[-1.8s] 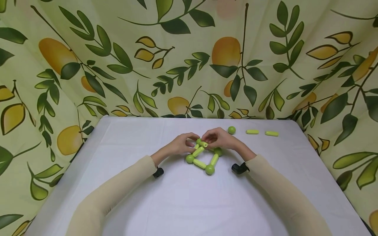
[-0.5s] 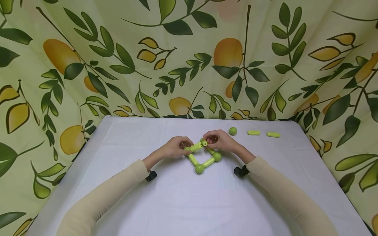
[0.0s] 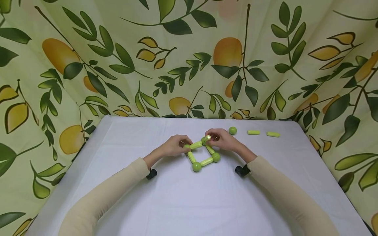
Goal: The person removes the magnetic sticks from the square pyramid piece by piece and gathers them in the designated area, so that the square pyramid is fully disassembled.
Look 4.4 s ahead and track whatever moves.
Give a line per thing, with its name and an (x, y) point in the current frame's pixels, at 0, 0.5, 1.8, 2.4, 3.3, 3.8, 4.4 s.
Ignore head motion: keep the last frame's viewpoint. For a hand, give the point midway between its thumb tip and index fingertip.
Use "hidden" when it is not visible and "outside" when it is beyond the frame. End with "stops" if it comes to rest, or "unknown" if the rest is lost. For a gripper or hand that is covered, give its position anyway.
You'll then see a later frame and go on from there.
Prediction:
lime green magnetic stick: (207, 138) (207, 137) (263, 142) (278, 143) stops
right hand: (208, 142) (210, 141) (268, 144) (285, 144) (280, 138) (252, 136) (229, 141)

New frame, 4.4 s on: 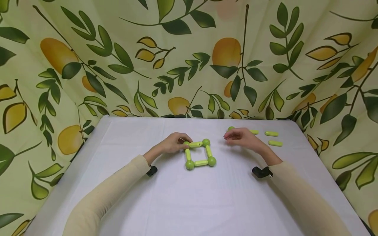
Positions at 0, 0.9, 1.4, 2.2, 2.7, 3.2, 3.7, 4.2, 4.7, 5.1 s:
lime green magnetic stick: (195, 144) (195, 144) (195, 144) (221, 137) (248, 140) (254, 143) (255, 143) stops
right hand: (228, 141) (201, 146) (200, 147) (227, 138) (255, 140) (261, 143) (263, 145) (263, 145) (262, 141) (252, 139)

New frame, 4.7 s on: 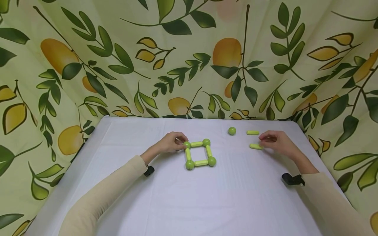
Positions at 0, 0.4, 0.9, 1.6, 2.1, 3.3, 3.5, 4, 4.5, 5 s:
left hand: (189, 146) (190, 145) (189, 145) (193, 146) (194, 147) (200, 150) (202, 150) (203, 150) (208, 149) (209, 149)
right hand: (263, 142) (253, 139) (235, 140) (217, 148) (218, 152) (215, 157) stops

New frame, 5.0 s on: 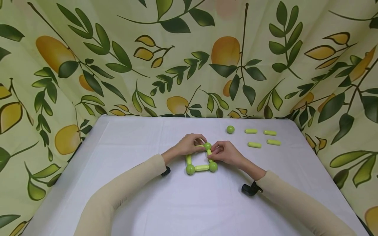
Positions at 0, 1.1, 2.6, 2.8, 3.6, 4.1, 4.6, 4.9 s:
lime green magnetic stick: (210, 155) (210, 156) (215, 152) (221, 151) (262, 154) (275, 152) stops
right hand: (212, 156) (213, 157) (216, 152) (221, 154) (265, 156) (280, 154) stops

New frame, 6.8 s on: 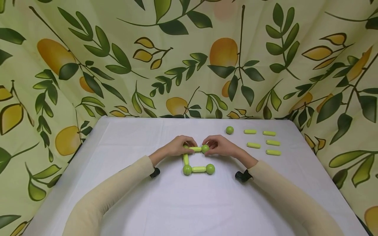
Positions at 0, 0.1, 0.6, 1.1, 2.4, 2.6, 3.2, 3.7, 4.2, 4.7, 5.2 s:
green magnetic ball: (205, 149) (205, 149) (207, 148) (208, 145) (221, 141) (217, 138) (212, 135) stops
right hand: (206, 151) (206, 151) (208, 150) (209, 147) (223, 142) (219, 138) (214, 135) (214, 133) (217, 133) (223, 136) (223, 146)

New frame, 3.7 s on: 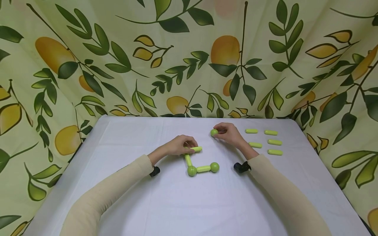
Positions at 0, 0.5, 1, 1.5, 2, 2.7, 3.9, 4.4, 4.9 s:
green magnetic stick-and-ball structure: (197, 165) (197, 164) (197, 165) (196, 165) (198, 169) (196, 174) (188, 173) stops
lime green magnetic stick: (196, 149) (196, 150) (196, 151) (197, 151) (204, 155) (206, 157) (252, 153) (256, 153) (255, 155)
right hand: (215, 133) (218, 133) (224, 135) (224, 146) (218, 157) (210, 160) (257, 157) (260, 156) (261, 157)

